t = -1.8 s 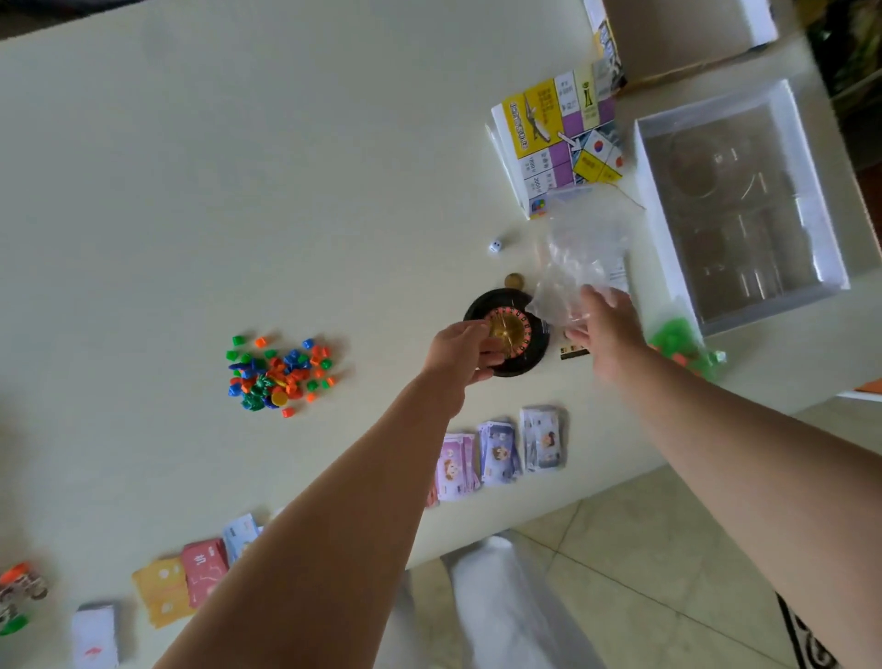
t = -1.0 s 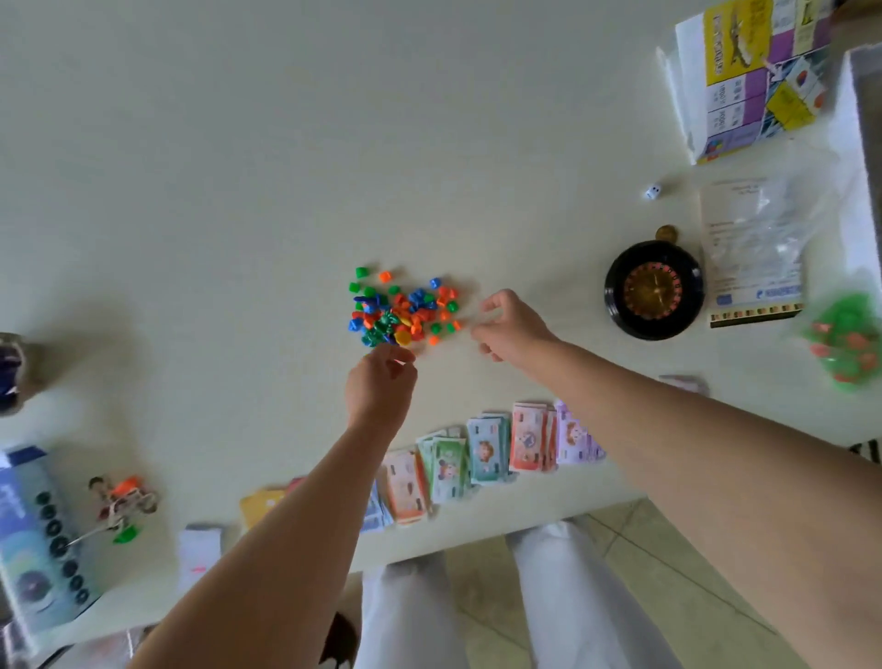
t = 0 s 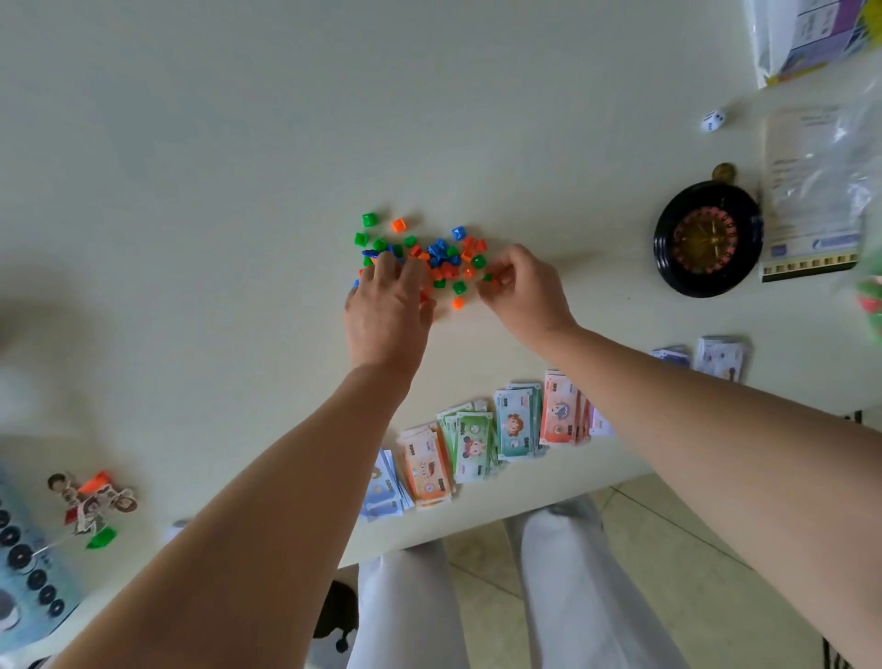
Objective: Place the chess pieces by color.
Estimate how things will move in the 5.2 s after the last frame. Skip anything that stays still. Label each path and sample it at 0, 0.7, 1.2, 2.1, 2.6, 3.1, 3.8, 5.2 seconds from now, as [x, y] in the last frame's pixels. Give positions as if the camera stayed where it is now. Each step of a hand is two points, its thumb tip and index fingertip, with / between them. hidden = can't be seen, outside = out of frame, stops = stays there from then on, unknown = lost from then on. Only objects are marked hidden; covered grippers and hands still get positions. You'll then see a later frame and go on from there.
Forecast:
bunch of small orange game pieces: [444, 269] [452, 276] [428, 275] [440, 272] [438, 280] [446, 276] [437, 263] [427, 254]
left hand: [420, 308]/[412, 288] [478, 292]/[471, 314] [402, 317]/[404, 301] [438, 313]/[434, 302] [411, 307]/[409, 294] [418, 304]/[415, 299] [408, 263]/[411, 266] [423, 254]/[410, 255]
right hand: [480, 286]/[488, 278] [477, 311]/[495, 285] [463, 276]/[463, 261] [476, 280]/[478, 263] [452, 311]/[464, 272] [485, 294]/[483, 272] [479, 255]/[469, 274] [457, 231]/[449, 258]

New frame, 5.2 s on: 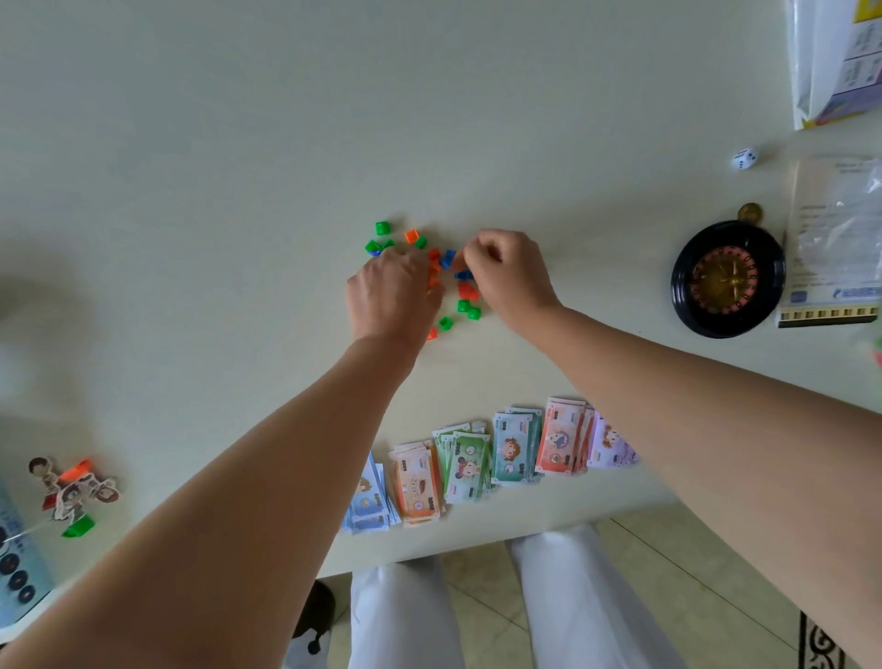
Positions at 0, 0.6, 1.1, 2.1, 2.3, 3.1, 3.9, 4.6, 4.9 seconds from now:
bunch of small orange game pieces: [438, 269] [361, 287] [447, 279] [426, 269] [408, 273] [403, 275] [449, 267] [489, 260] [482, 253]
left hand: [435, 268]/[420, 267] [347, 285]/[372, 297] [361, 275]/[374, 284] [362, 299]/[359, 286] [357, 297]/[354, 289] [333, 269]/[348, 296] [422, 211]/[419, 195] [403, 227]/[418, 227] [384, 245]/[389, 244]
right hand: [472, 249]/[460, 274] [438, 264]/[439, 258] [455, 265]/[433, 279] [414, 261]/[404, 261] [387, 261]/[377, 253] [405, 276]/[407, 265] [489, 207]/[491, 226] [496, 264]/[484, 247] [490, 255]/[487, 245]

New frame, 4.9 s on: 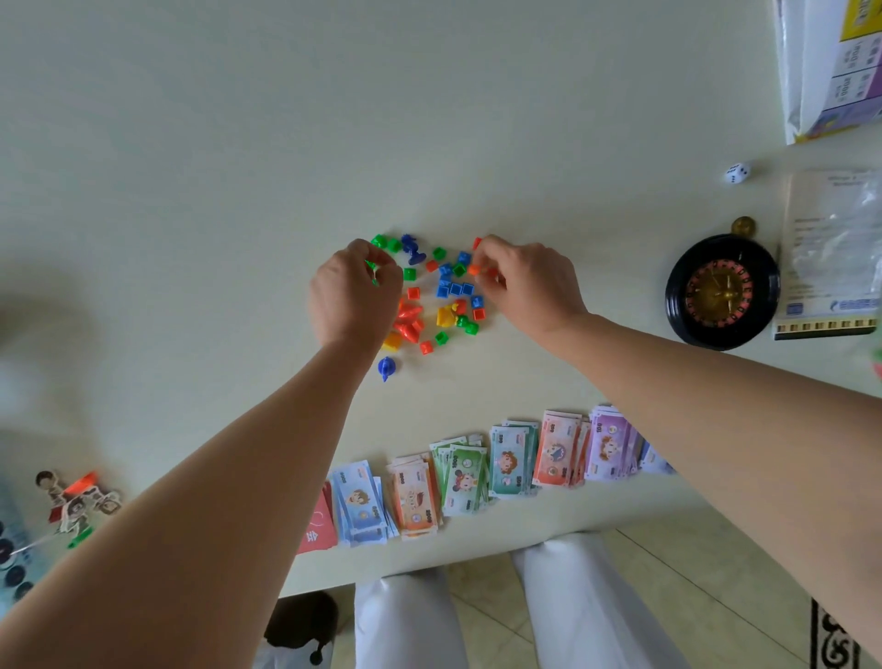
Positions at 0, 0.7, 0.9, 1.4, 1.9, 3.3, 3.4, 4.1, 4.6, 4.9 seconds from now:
bunch of small orange game pieces: [477, 269] [517, 292] [501, 297] [349, 317] hidden [327, 408] [285, 406] [150, 362] [127, 378] [136, 379]
left hand: [380, 262]/[385, 261] [383, 282]/[383, 299] [365, 290]/[369, 307] [343, 303]/[351, 309] [354, 320]/[354, 312] [253, 417]/[267, 412] [218, 422]/[230, 414] [93, 405]/[103, 391] [102, 415]/[91, 382] [81, 433]/[33, 384]
right hand: [484, 270]/[482, 261] [499, 257]/[504, 282] [493, 267]/[488, 273] [451, 269]/[464, 272] [466, 274]/[475, 271] [302, 399]/[298, 415] [259, 401]/[263, 408] [145, 372]/[128, 369] [146, 402]/[105, 364] [183, 388]/[167, 326]

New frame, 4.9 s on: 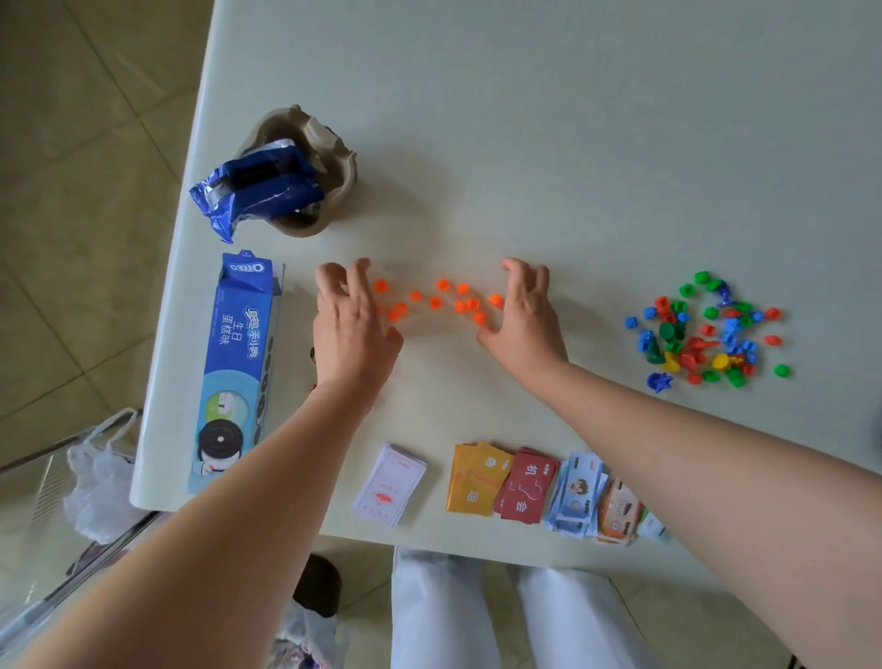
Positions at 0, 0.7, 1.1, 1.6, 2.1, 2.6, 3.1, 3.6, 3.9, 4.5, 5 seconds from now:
bunch of small orange game pieces: [441, 299] [383, 292] [366, 290] stops
bunch of small red game pieces: hidden hidden [723, 330] [723, 330] [723, 330] [723, 353] [785, 375] [790, 337] [783, 329] [769, 314] [739, 319]
left hand: [382, 327]/[368, 265] [366, 309]/[364, 274] [434, 312]/[450, 290] [697, 392]/[735, 359] [677, 384]/[696, 350] [677, 381]/[692, 363] [686, 383]/[715, 375] [722, 330]/[737, 339] [739, 316]/[747, 316] [737, 302]/[730, 297] [698, 316]/[727, 316]
right hand: [484, 326]/[498, 267] [406, 309]/[386, 258] [503, 321]/[491, 286] [763, 400]/[759, 362] [757, 392]/[745, 362] [747, 389]/[738, 372] [805, 359]/[800, 362] [775, 336]/[775, 336] [803, 317]/[800, 328] [765, 318]/[769, 309] [778, 337]/[791, 341]

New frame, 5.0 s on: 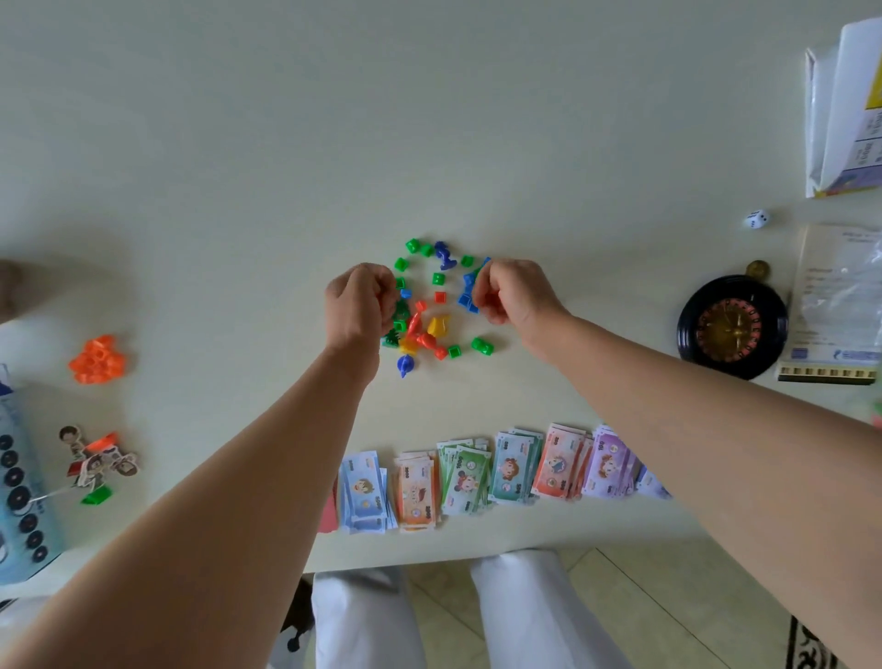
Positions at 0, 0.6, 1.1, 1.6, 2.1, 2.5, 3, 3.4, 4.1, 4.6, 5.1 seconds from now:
bunch of small red game pieces: [476, 274] [434, 294] [435, 295] [386, 289] [401, 278] [439, 280] [398, 293] [365, 312] [301, 350] [179, 387] [144, 271]
left hand: [374, 299]/[389, 293] [418, 295]/[409, 295] [336, 283]/[354, 292] [367, 286]/[374, 272] [377, 284]/[367, 268] [385, 277]/[376, 274] [339, 273]/[340, 287] [348, 287]/[344, 288] [304, 333]/[305, 347] [165, 379]/[175, 381] [68, 290]/[87, 281]
right hand: [494, 287]/[484, 293] [437, 291]/[445, 284] [440, 278]/[423, 286] [400, 292]/[392, 283] [395, 277]/[405, 288] [425, 256]/[413, 281] [397, 287]/[398, 275] [400, 266]/[411, 267] [377, 335]/[364, 352] [220, 358]/[216, 365] [127, 277]/[127, 277]

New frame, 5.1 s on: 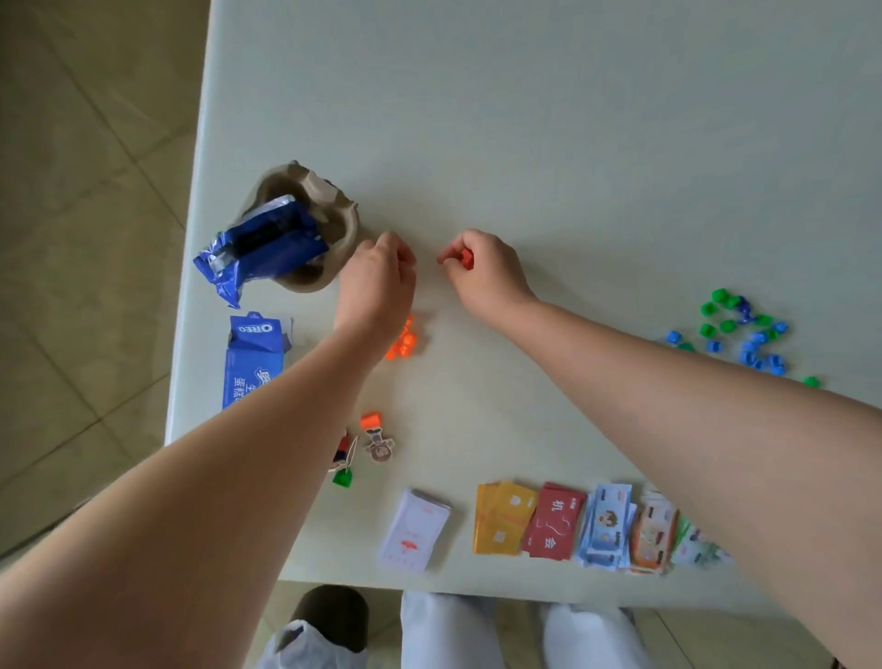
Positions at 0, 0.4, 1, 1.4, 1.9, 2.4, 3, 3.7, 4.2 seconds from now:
bunch of small red game pieces: [464, 258] [439, 237] [430, 245] [432, 247] [417, 250] stops
bunch of small blue game pieces: [674, 338] [674, 338] [674, 338] [674, 338] [674, 338] [674, 338] [667, 364] [660, 351] [643, 348]
left hand: [393, 259]/[402, 253] [383, 233]/[389, 226] [385, 266]/[389, 227] [380, 273]/[381, 232] [398, 268]/[400, 224] [527, 322]/[546, 305] [655, 377]/[687, 326] [644, 360]/[664, 342] [646, 359]/[654, 343]
right hand: [449, 260]/[441, 259] [435, 244]/[422, 230] [442, 273]/[435, 217] [467, 268]/[459, 219] [444, 268]/[426, 233] [605, 327]/[589, 312] [708, 386]/[702, 343] [719, 373]/[722, 346] [704, 393]/[700, 380]

